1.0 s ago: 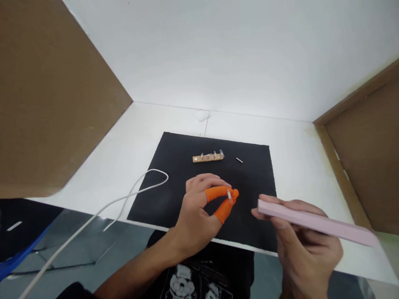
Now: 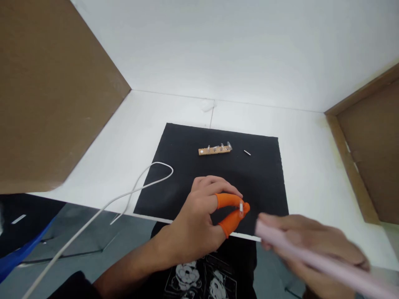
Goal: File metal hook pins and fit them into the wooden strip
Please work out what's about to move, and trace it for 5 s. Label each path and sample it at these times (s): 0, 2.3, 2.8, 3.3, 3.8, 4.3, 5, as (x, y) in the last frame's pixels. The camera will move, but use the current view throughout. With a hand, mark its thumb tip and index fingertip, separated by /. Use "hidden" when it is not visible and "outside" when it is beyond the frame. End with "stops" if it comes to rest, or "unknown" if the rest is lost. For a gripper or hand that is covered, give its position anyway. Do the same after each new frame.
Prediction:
pink file block: (324, 262) (324, 231) (320, 253) (303, 271) (323, 250) (321, 250) (321, 254)
right hand: (274, 242)/(281, 229) (274, 225)/(289, 216) (274, 241)/(294, 213) (269, 241)/(276, 237) (284, 238)/(302, 227) (280, 239)/(289, 229) (278, 239)/(288, 232)

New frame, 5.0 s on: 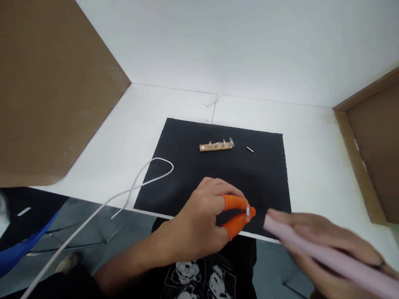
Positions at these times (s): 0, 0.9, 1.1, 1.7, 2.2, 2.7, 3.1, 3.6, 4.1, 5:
pink file block: (332, 259) (340, 242) (316, 276) (334, 245) (338, 243) (321, 276) (306, 285) (324, 278) (341, 256) (337, 268)
right hand: (283, 240)/(295, 234) (287, 230)/(302, 225) (280, 251)/(287, 244) (280, 245)/(304, 230) (284, 226)/(297, 222) (279, 241)/(293, 239) (288, 251)/(292, 247) (278, 254)/(287, 253) (282, 241)/(294, 236) (289, 243)/(300, 241)

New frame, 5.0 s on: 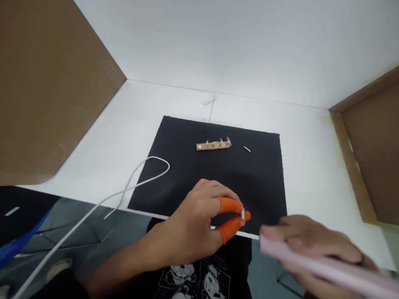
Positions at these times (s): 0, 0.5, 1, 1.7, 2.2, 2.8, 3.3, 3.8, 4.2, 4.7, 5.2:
pink file block: (330, 269) (300, 285) (326, 275) (313, 282) (301, 287) (341, 244) (340, 276) (297, 292) (299, 295) (330, 277) (343, 255)
right hand: (283, 244)/(294, 242) (287, 261)/(299, 247) (296, 250)/(312, 229) (285, 262)/(294, 255) (283, 252)/(295, 227) (269, 279)/(280, 246) (283, 241)/(307, 236) (268, 278)/(271, 267) (276, 275)/(278, 271) (282, 252)/(304, 227) (282, 233)/(298, 232)

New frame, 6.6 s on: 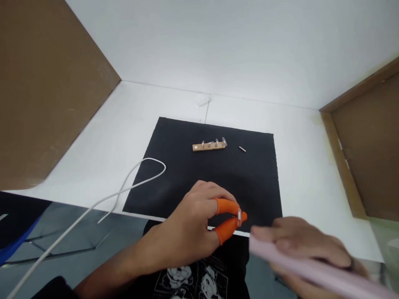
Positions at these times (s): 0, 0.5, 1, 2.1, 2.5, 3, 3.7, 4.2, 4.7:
pink file block: (321, 273) (307, 281) (292, 288) (313, 293) (334, 270) (295, 295) (334, 252) (329, 268) (293, 290)

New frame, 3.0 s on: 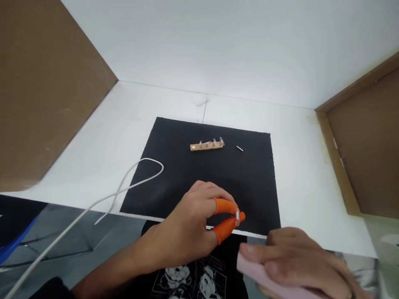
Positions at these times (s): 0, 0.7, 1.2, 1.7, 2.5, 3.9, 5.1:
pink file block: (289, 290) (327, 247) (321, 263) (287, 285) (289, 287) (321, 257) (312, 258)
right hand: (270, 267)/(275, 266) (270, 231)/(279, 227) (270, 241)/(280, 238) (267, 263)/(274, 262) (269, 263)/(272, 257) (269, 236)/(278, 234) (269, 241)/(274, 236)

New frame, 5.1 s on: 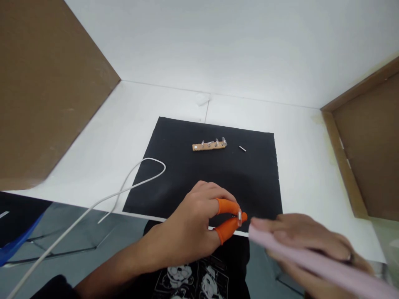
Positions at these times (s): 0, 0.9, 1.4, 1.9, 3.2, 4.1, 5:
pink file block: (320, 265) (301, 211) (285, 192) (263, 203) (261, 202) (263, 209) (263, 212)
small metal pin with clear tip: (240, 216) (231, 199) (224, 185) (219, 178) (194, 145) stops
left hand: (236, 218)/(244, 220) (229, 203)/(236, 204) (223, 190)/(229, 190) (219, 183)/(223, 183) (197, 152)/(197, 147) (206, 150)/(204, 143) (202, 149)/(205, 145)
right hand: (274, 245)/(280, 240) (260, 210)/(265, 203) (257, 193)/(262, 186) (244, 198)/(248, 192) (238, 200)/(242, 196) (241, 206)/(244, 202) (241, 209)/(244, 205)

